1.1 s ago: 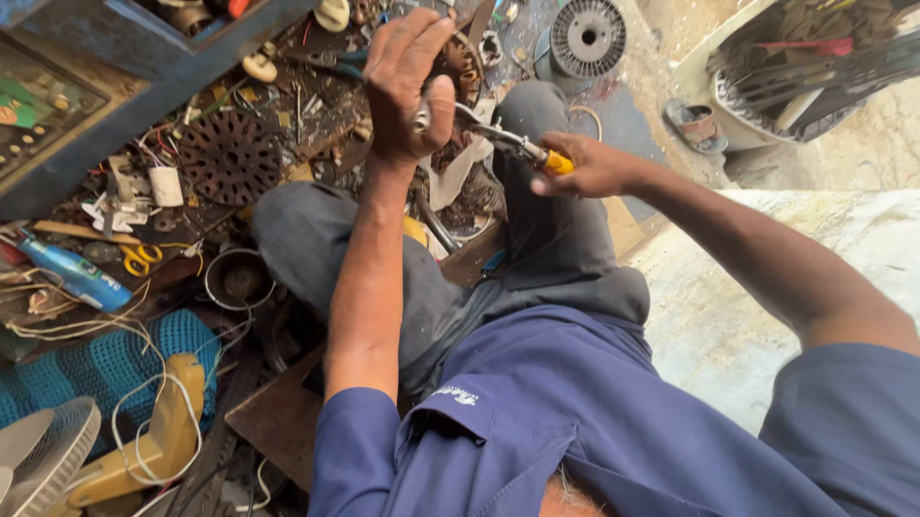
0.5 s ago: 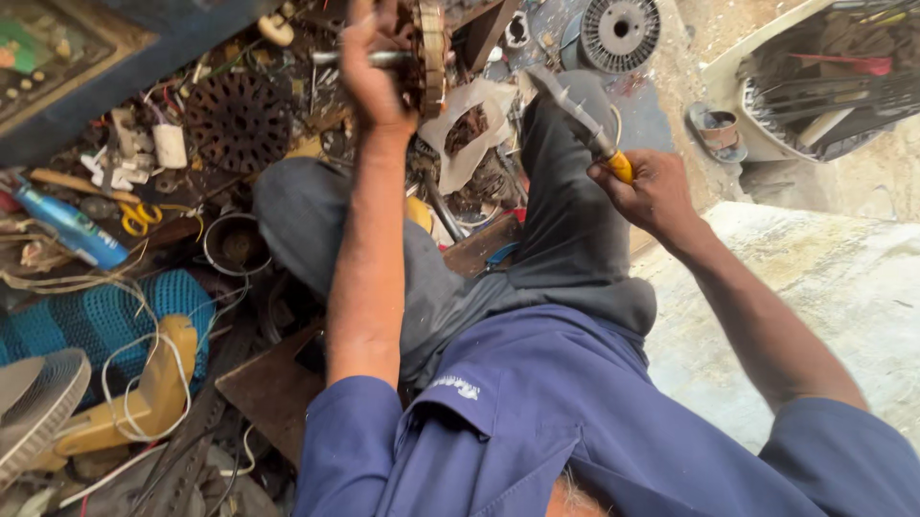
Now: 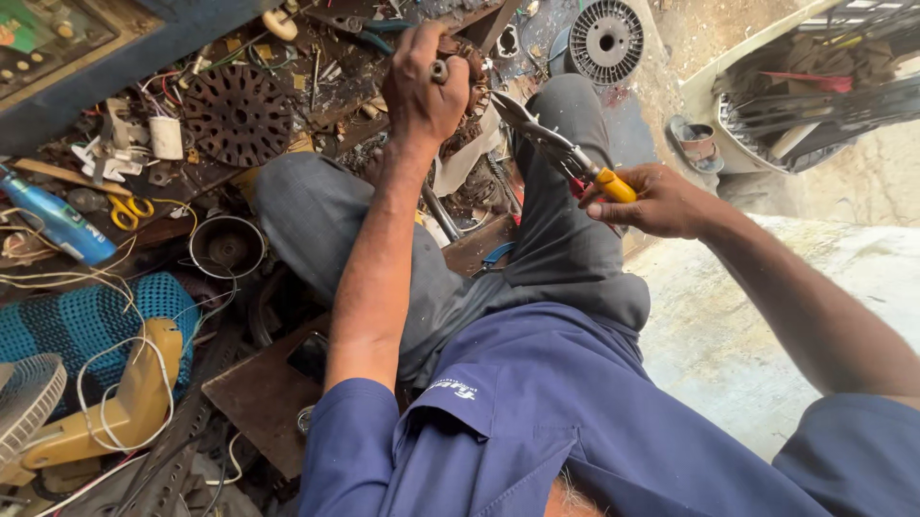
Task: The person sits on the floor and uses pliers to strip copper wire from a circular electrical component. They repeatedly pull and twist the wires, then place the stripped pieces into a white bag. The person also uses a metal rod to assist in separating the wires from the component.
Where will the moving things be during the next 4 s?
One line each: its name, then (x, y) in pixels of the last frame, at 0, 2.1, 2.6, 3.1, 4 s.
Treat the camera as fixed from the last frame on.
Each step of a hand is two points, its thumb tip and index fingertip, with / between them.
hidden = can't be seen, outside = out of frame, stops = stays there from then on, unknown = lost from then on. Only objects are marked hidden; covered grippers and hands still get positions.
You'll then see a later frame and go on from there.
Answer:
round motor stator with copper windings and shaft: (454, 80) hidden (407, 134) (261, 257) (211, 308)
snips with red and yellow handles: (568, 154) (600, 324) (593, 297) stops
right hand: (590, 213)/(587, 204) (625, 363)/(645, 367) (562, 198)/(563, 177) (485, 220)/(480, 217) (477, 199)/(472, 196)

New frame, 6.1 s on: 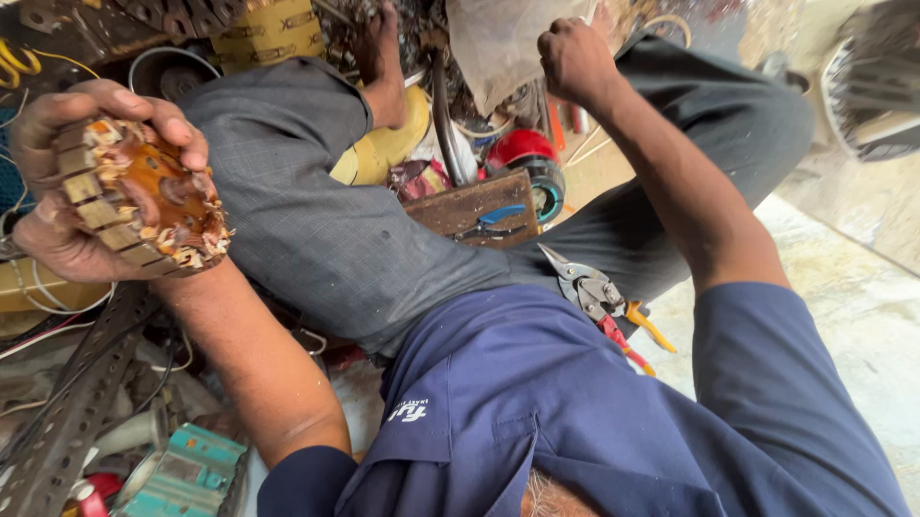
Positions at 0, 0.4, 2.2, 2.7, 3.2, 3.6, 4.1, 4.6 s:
round motor stator with copper windings and shaft: (144, 195) (134, 206) (140, 199) (156, 174) (424, 41) (508, 25) (508, 48) (521, 46)
snips with red and yellow handles: (599, 297) (599, 297) (599, 297) (599, 297) (599, 297) (594, 272) (615, 192) (606, 196)
white plastic bag of copper scraps: (506, 50) (488, 50) (499, 52) (508, 45) (500, 109) stops
left hand: (51, 192)/(75, 101) (32, 219)/(67, 117) (66, 200)/(71, 105) (55, 175)/(92, 76) (375, 4)/outside outside (495, 4)/outside (524, 9)/outside
right hand: (548, 62)/(549, 56) (527, 63)/(514, 30) (565, 37)/(576, 22) (563, 47)/(567, 4) (618, 276)/(636, 243) (628, 320)/(636, 301) (631, 258)/(629, 237) (627, 258)/(629, 231)

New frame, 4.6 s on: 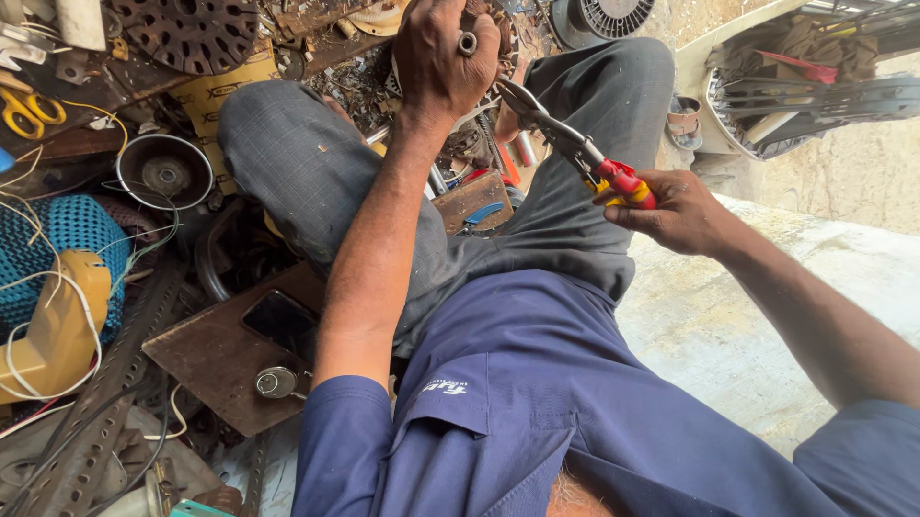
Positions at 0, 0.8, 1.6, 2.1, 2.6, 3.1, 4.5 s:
round motor stator with copper windings and shaft: (480, 52) (488, 45) (505, 48) (477, 9) outside outside outside
snips with red and yellow handles: (578, 152) (580, 133) (574, 134) (563, 92) (574, 48) (553, 51) (566, 52)
left hand: (478, 20)/(473, 11) (500, 36)/outside (498, 43)/(507, 1) outside outside outside outside
right hand: (608, 218)/(602, 200) (602, 185)/(598, 163) (566, 176)/(575, 185) (552, 132)/(579, 110) (592, 84)/(588, 65) (554, 83)/(571, 64) (583, 87)/(590, 81)

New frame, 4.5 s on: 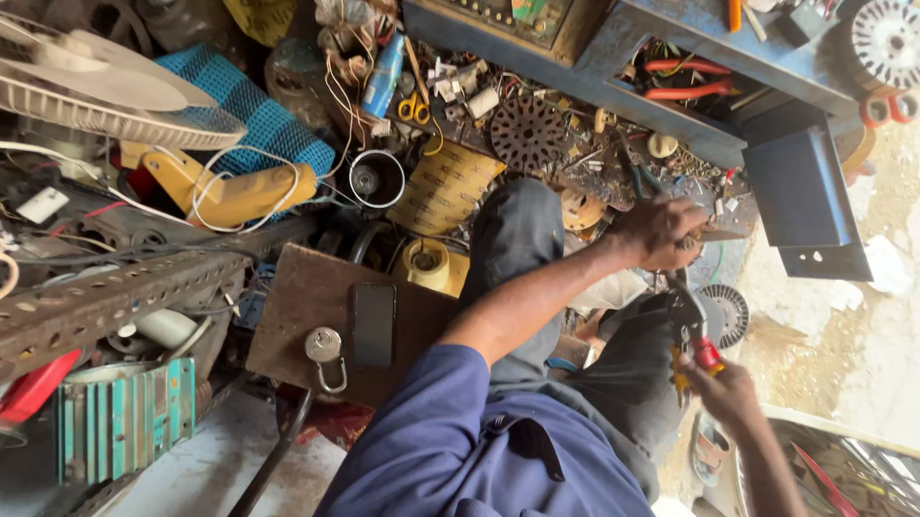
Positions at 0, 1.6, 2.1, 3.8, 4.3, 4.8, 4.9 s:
round motor stator with copper windings and shaft: (676, 238) (655, 268) (661, 277) hidden (647, 298) (654, 279) (647, 283)
snips with red and yellow handles: (696, 327) (656, 338) (668, 358) (655, 371) (658, 377) (661, 351) (657, 353)
left hand: (698, 244)/(702, 227) (675, 268)/(685, 255) (678, 262)/(696, 259) unknown
right hand: (684, 360)/(687, 362) (638, 367)/(654, 363) (661, 403)/(658, 401) (644, 403)/(659, 398) (649, 412)/(655, 420) (639, 376)/(657, 382) (644, 380)/(669, 387)

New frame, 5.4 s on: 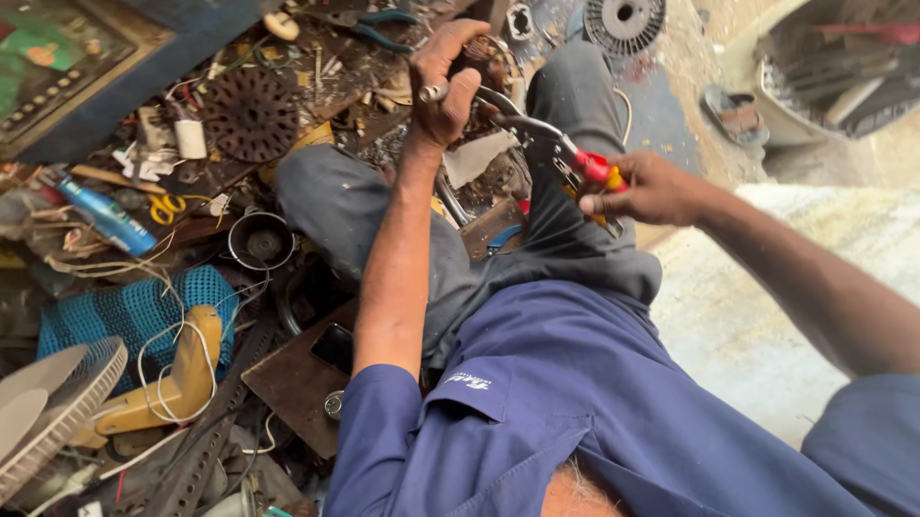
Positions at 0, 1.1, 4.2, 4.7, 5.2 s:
round motor stator with copper windings and shaft: (477, 75) (463, 75) (472, 76) (343, 48) (314, 62)
snips with red and yellow handles: (558, 151) (556, 111) (555, 117) (592, 151) (540, 145)
left hand: (470, 69)/(479, 24) (488, 51)/(488, 27) (467, 54)/(464, 48) (342, 0)/outside (347, 28)/(256, 31)
right hand: (582, 204)/(588, 200) (585, 155)/(611, 128) (576, 156)/(602, 155) (619, 212)/(607, 210) (574, 194)/(561, 214)

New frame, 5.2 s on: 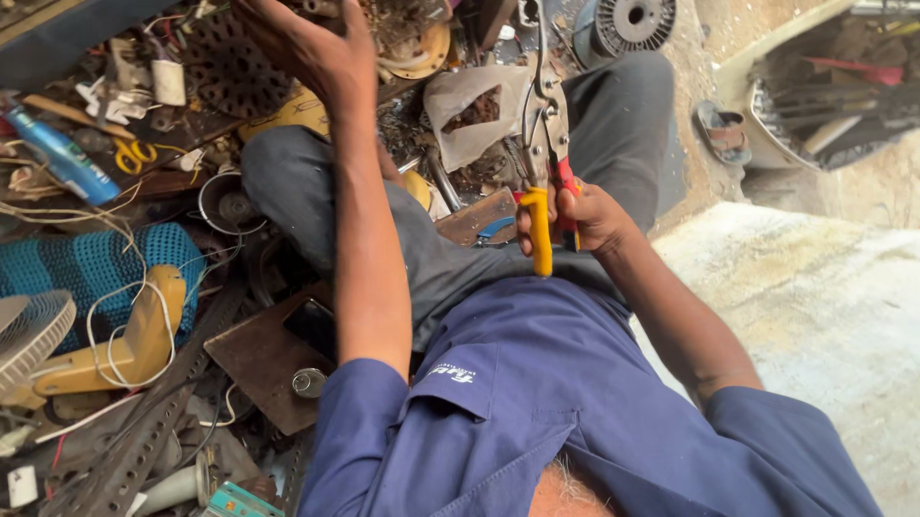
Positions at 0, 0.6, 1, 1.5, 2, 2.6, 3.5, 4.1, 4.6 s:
snips with red and yellow handles: (543, 141) (519, 80) (534, 91) (533, 83) (534, 82) (531, 90) (546, 102) (559, 120) (548, 100)
left hand: outside (516, 97)/(501, 38) (532, 102)/(520, 41) (529, 99)/(526, 37) (530, 105)/(534, 42) (526, 104)/(532, 46) (535, 116)/(547, 56) (539, 134)/(551, 79) (539, 119)/(545, 59)
right hand: (572, 196)/(555, 214) (552, 87)/(554, 78) (547, 68)/(550, 72) (547, 72)/(549, 71) (554, 66)/(549, 84) (552, 69)/(545, 90) (558, 100)/(563, 94) (574, 113)/(564, 117) (556, 108)/(560, 93)

